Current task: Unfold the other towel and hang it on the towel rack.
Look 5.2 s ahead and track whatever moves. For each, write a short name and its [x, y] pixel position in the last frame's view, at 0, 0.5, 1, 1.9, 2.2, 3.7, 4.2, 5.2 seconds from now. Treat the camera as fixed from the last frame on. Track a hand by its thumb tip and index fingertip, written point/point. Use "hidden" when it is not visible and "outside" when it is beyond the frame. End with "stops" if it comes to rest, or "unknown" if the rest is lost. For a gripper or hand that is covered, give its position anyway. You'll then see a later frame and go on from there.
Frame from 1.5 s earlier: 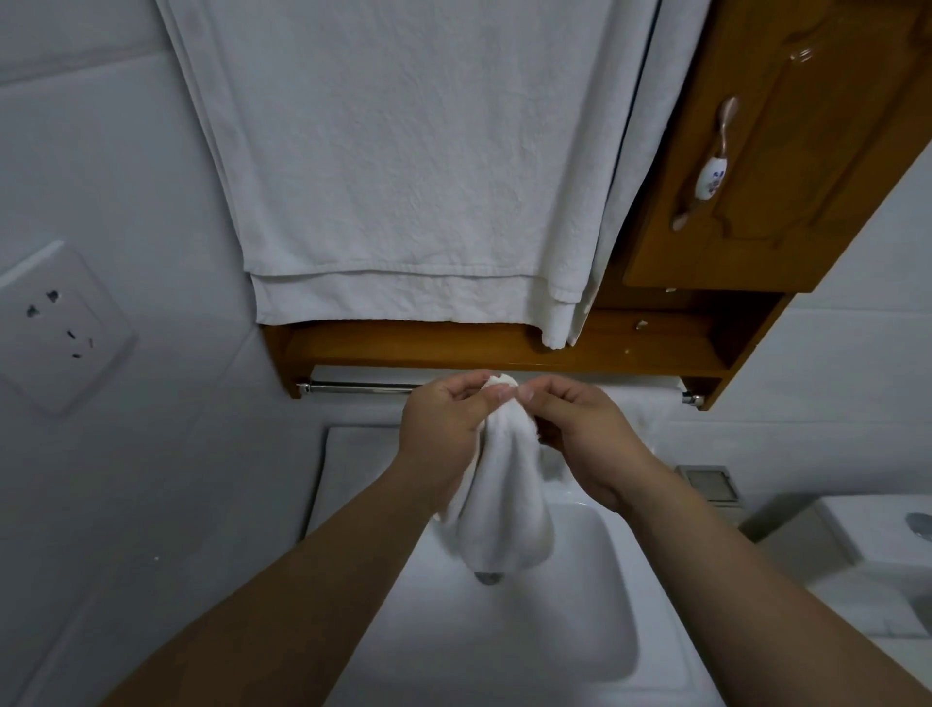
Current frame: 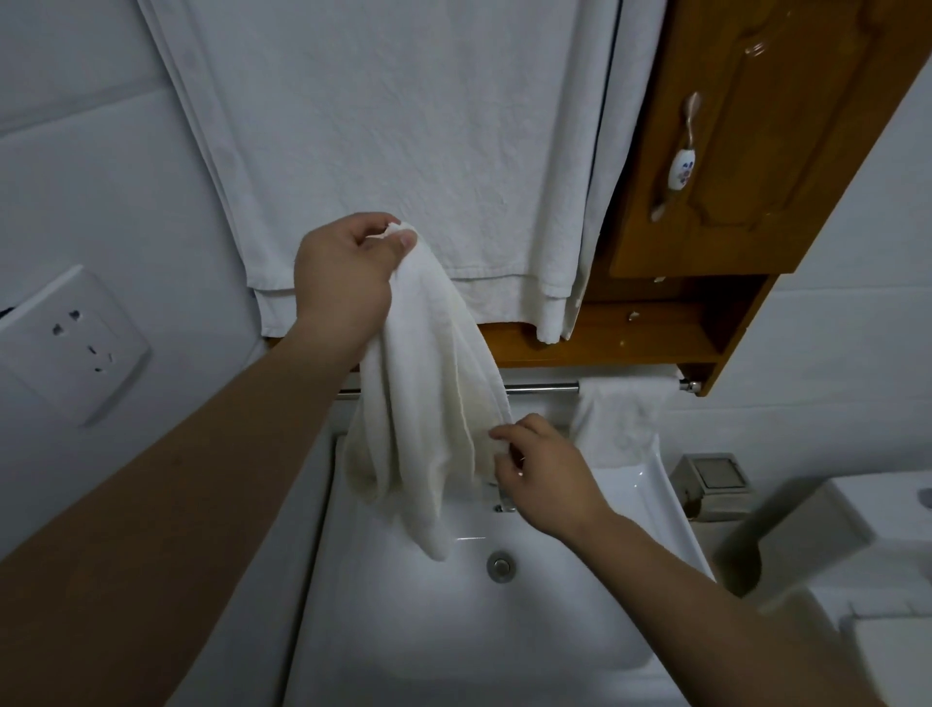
small white hand towel: [422, 394] [434, 376] [429, 386] [426, 371] [430, 395] [439, 432] [437, 465] [490, 416]
left hand: [404, 229]/[403, 224] [420, 200]/[416, 192] [432, 183]/[427, 175] [413, 164]/[406, 155] [373, 197]/[366, 190] [309, 316]/[300, 314] [306, 315]/[296, 315] [334, 350]/[339, 343]
right hand: [498, 448]/[490, 427] [471, 430]/[484, 395] [461, 381]/[474, 359] [468, 410]/[468, 405] [519, 431]/[519, 432] [591, 402]/[585, 393] [567, 483]/[543, 454] [631, 337]/[618, 333]

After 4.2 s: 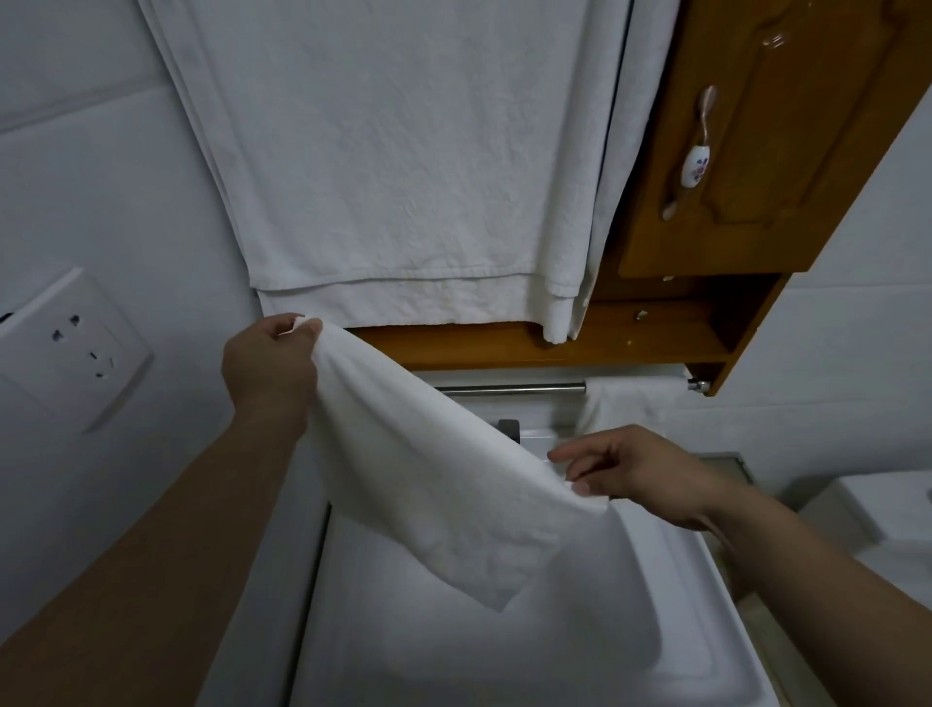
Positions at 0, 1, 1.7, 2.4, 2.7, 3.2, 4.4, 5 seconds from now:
small white hand towel: [444, 469] [498, 420] [490, 454] [509, 479] [516, 492] [513, 480] [496, 489] [517, 493]
left hand: [310, 317]/[300, 316] [339, 353]/[344, 346] [476, 317]/[469, 323] [510, 342]/[521, 323] [518, 341]/[530, 325] [529, 361]/[550, 321] [492, 336]/[531, 349] [515, 370]/[531, 336]
right hand: [576, 488]/[552, 458] [642, 339]/[629, 335] [512, 340]/[500, 333] [526, 335]/[520, 320] [521, 345]/[524, 329] [533, 341]/[542, 313] [503, 351]/[515, 347] [523, 356]/[523, 344]

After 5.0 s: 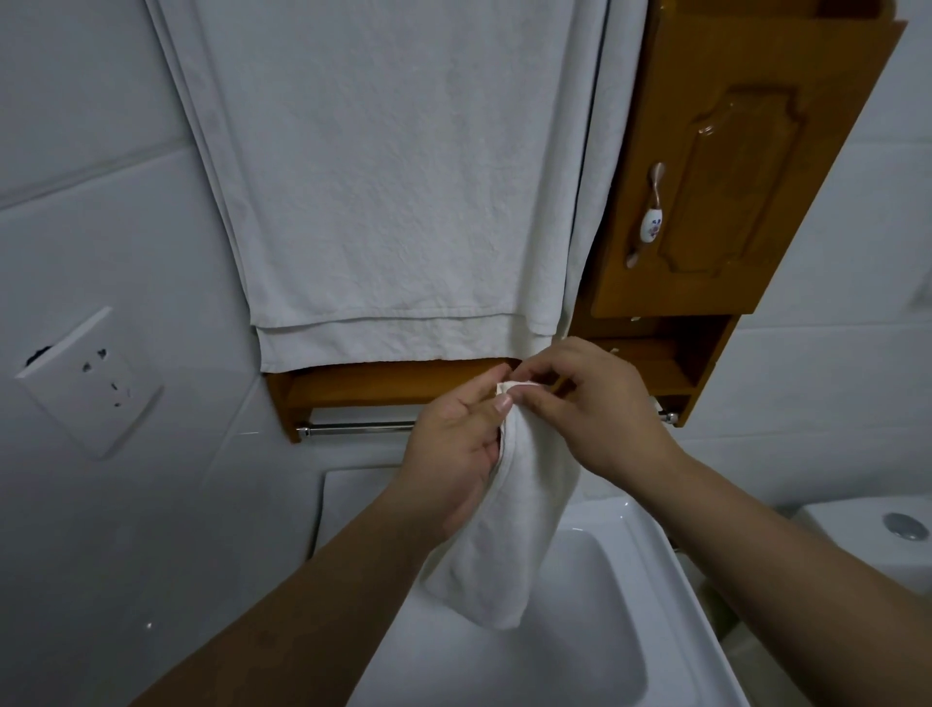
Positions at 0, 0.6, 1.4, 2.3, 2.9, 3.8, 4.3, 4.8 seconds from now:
small white hand towel: [507, 510] [511, 523] [500, 500] [498, 479] [472, 468] [481, 415] [441, 495] [403, 463]
left hand: [503, 398]/[516, 369] [502, 384]/[535, 379] [500, 388]/[518, 391] [465, 369]/[477, 365] [435, 368]/[430, 363] [397, 319]/[397, 308] [387, 455]/[386, 452] [347, 452]/[362, 421]
right hand: [510, 385]/[510, 375] [521, 397]/[520, 385] [507, 415]/[509, 402] [497, 429]/[512, 425] [532, 414]/[531, 411] [513, 311]/[504, 300] [474, 429]/[474, 424] [432, 444]/[429, 419]

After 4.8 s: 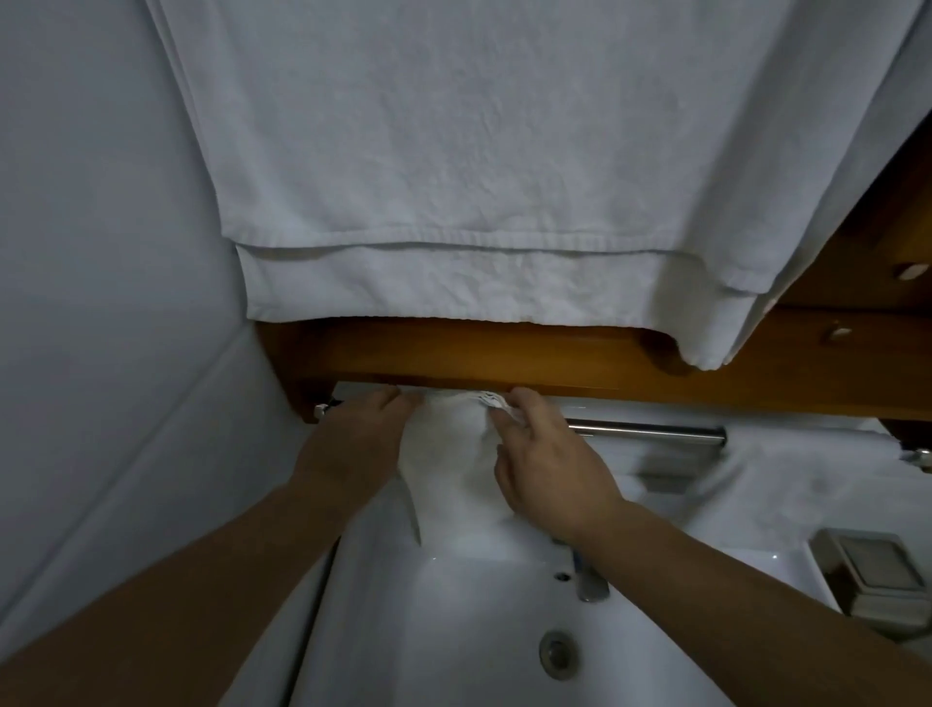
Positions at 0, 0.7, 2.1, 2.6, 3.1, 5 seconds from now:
small white hand towel: [459, 478] [473, 488] [470, 479] [430, 474] [386, 449] [421, 470]
left hand: [378, 449]/[402, 406] [467, 427]/[442, 410] [484, 436]/[469, 394] [476, 396]/[454, 383] [494, 445]/[479, 419] [435, 385]/[433, 360]
right hand: [506, 455]/[504, 414] [457, 431]/[498, 425] [513, 438]/[532, 394] stops

